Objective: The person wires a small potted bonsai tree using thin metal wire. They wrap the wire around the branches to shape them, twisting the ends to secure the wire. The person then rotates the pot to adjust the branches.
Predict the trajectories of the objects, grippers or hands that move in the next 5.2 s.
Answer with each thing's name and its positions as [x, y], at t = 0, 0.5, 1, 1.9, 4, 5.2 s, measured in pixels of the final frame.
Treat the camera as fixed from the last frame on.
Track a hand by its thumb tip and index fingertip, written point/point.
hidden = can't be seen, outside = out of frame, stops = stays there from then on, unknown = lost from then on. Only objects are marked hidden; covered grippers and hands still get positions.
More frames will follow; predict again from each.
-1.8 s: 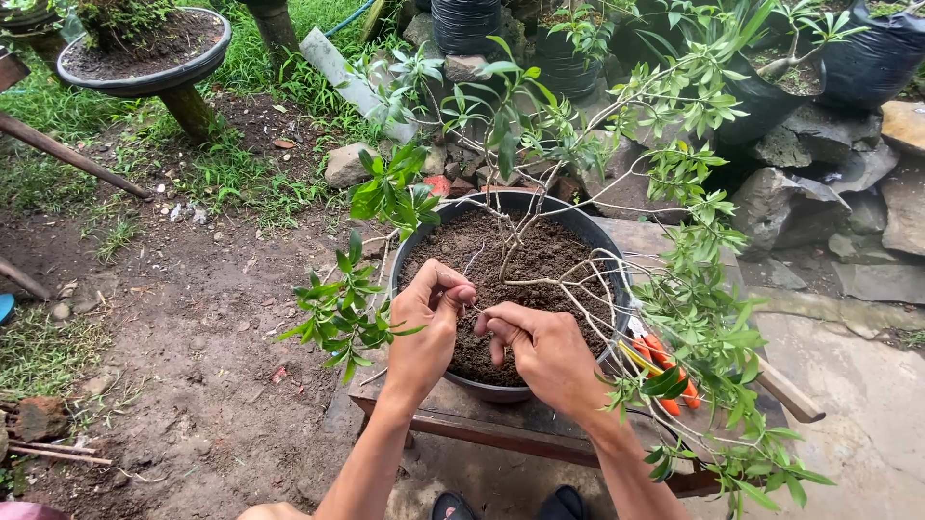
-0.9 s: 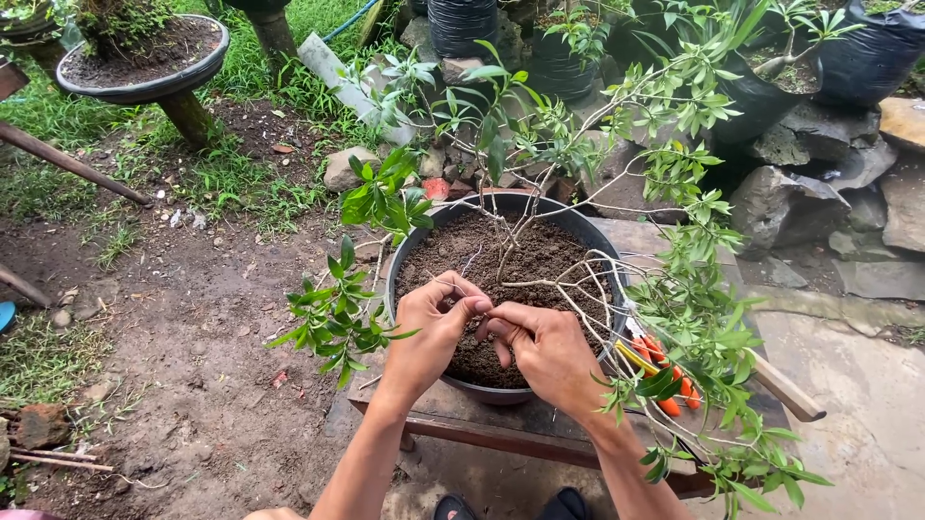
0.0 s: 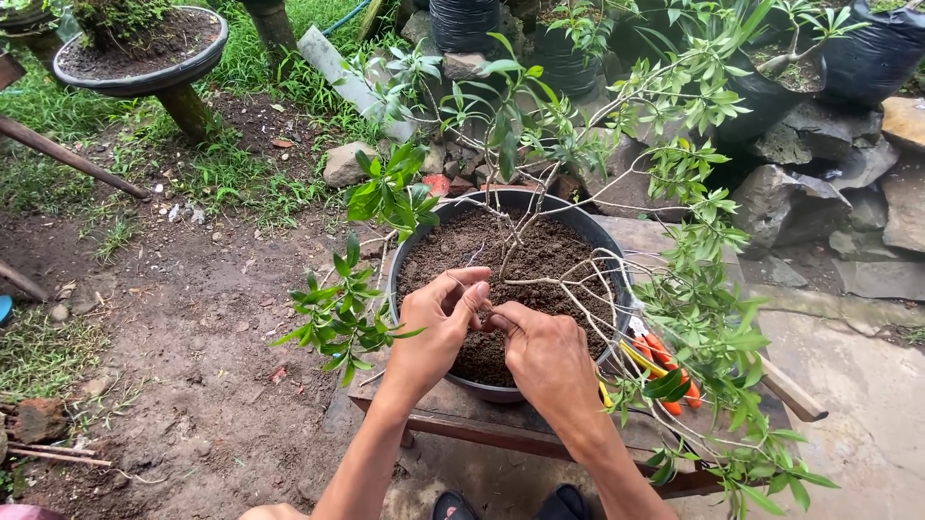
thin silver wire: [474, 296] [478, 295] [471, 274] [474, 284] [479, 301] [479, 301]
left hand: [485, 285]/[493, 277] [487, 287]/[487, 272] [462, 285]/[450, 285] [475, 292]/[463, 294] [479, 294]/[473, 288] [485, 290]/[476, 291]
right hand: [509, 310]/[487, 332] [511, 307]/[492, 322] [502, 306]/[499, 321] [497, 304]/[497, 309] [620, 363]/[616, 373] [606, 352]/[616, 353]

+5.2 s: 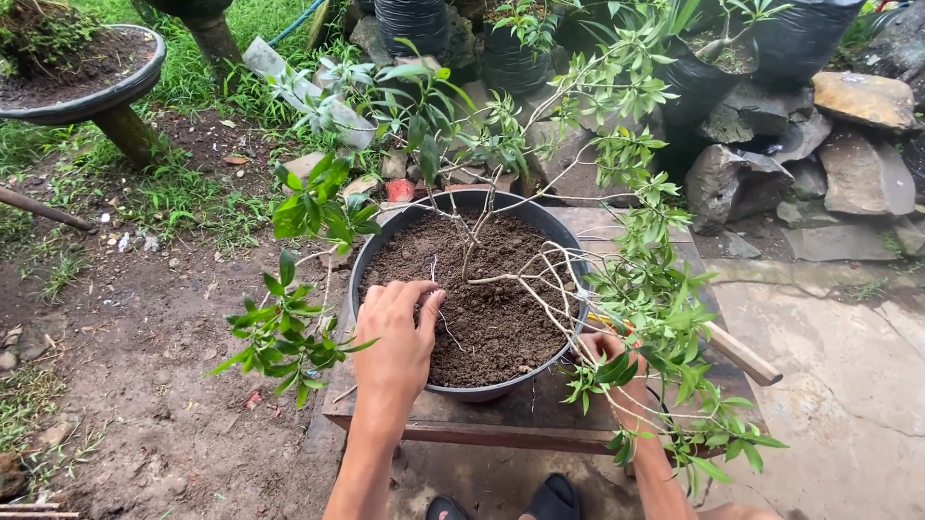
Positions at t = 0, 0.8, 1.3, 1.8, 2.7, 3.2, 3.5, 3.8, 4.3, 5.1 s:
yellow-handled cutter: [593, 324] [593, 343] [627, 340] stops
right hand: [574, 342]/[584, 341] [598, 352]/[591, 315] [607, 361]/[601, 329] [619, 375]/[616, 347] [592, 370]/[608, 342] [605, 365]/[592, 343] [636, 354]/[594, 342] [629, 352]/[597, 336] [631, 370]/[615, 352] [614, 376]/[614, 358]

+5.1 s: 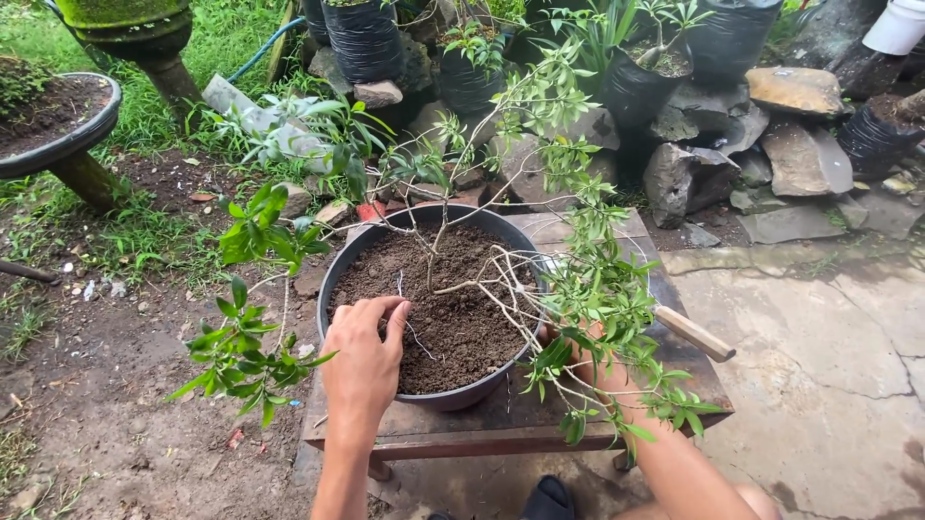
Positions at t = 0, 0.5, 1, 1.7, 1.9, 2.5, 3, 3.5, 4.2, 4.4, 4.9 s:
thin twisted metal wire: hidden hidden hidden hidden hidden hidden hidden hidden [553, 364] [583, 386] [491, 427]
right hand: [590, 372]/[587, 355] [581, 377]/[583, 362] [575, 378]/[578, 368] [535, 341]/[536, 344] [531, 341]/[530, 346] [540, 349]/[550, 348] [546, 339]/[547, 334] [579, 384]/[563, 372] [593, 366]/[604, 377] [628, 399]/[624, 396] [563, 461]/[559, 471]

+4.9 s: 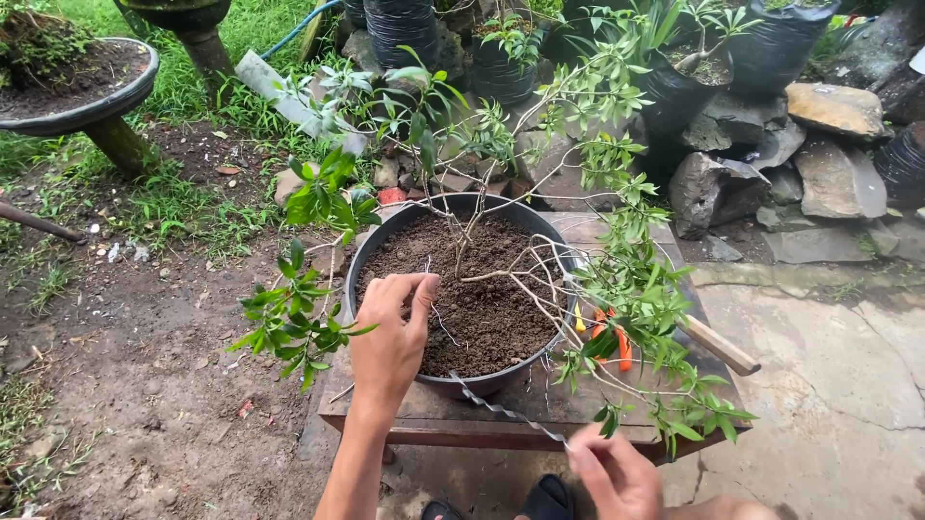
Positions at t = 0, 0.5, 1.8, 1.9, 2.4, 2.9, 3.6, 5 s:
thin twisted metal wire: [509, 413] [458, 312] [423, 301] [425, 300] [429, 294] [432, 297] [433, 301] [416, 307]
left hand: [433, 285]/[436, 285] [415, 275]/[428, 262] [421, 262]/[427, 258] [417, 258]/[427, 269] [415, 258]/[427, 287] [427, 270]/[437, 285] [452, 295]/[449, 300] [438, 290]/[426, 305]
right hand: [580, 452]/[574, 462] [484, 352]/[493, 351] [437, 307]/[423, 312] [443, 307]/[425, 306] [463, 289]/[448, 293] [458, 300]/[453, 301] [452, 300]/[441, 302] [439, 318]/[429, 344]

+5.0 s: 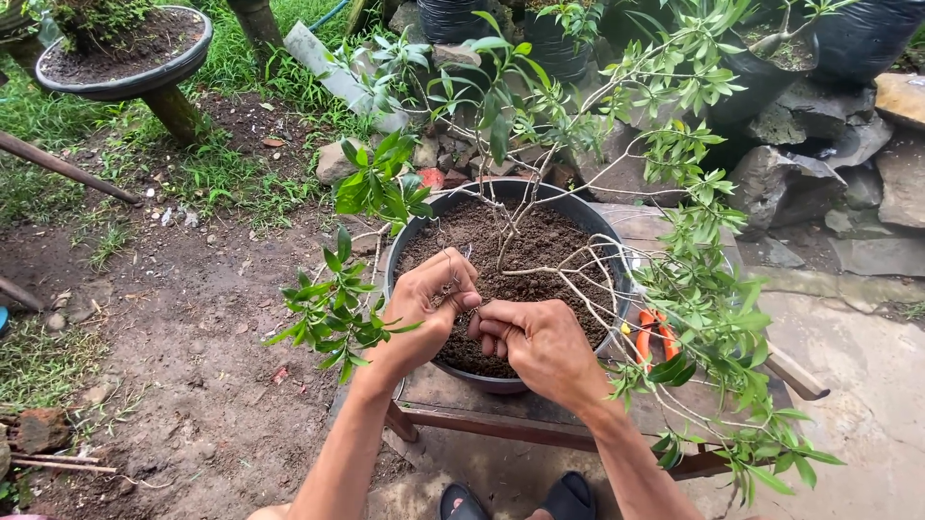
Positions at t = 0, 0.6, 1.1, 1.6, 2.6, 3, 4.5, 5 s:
thin twisted metal wire: [460, 302] [466, 298] [467, 298] [467, 301] [455, 297] [468, 298] [479, 292] [475, 300]
right hand: [483, 316]/[471, 342] [498, 298]/[486, 295] [487, 307]/[496, 309] [487, 311]/[493, 316] [499, 305]/[479, 299] [502, 306]/[485, 305] [500, 305]/[490, 288] [489, 311]/[481, 313]

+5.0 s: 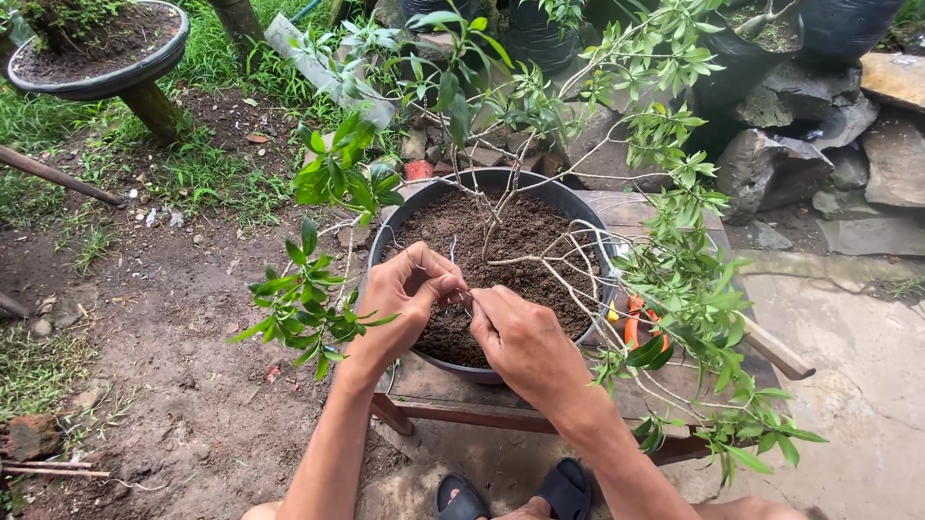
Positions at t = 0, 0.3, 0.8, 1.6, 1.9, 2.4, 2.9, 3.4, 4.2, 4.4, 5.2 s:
left hand: [455, 272]/[447, 286] [453, 274]/[447, 288] [470, 272]/[464, 282] [467, 271]/[467, 289] [470, 276]/[470, 288] [464, 270]/[453, 286] [459, 268]/[449, 283] [462, 266]/[446, 287] [464, 270]/[448, 291] [466, 273]/[450, 291] [475, 278]/[469, 278]
right hand: [471, 303]/[465, 304] [466, 319]/[469, 332] [465, 292]/[458, 302] [472, 292]/[463, 313] [468, 295]/[456, 287] [470, 299]/[454, 304] [471, 297]/[453, 305] [466, 295]/[460, 292] [472, 294]/[456, 278] [475, 296]/[459, 280] [480, 292]/[463, 297]

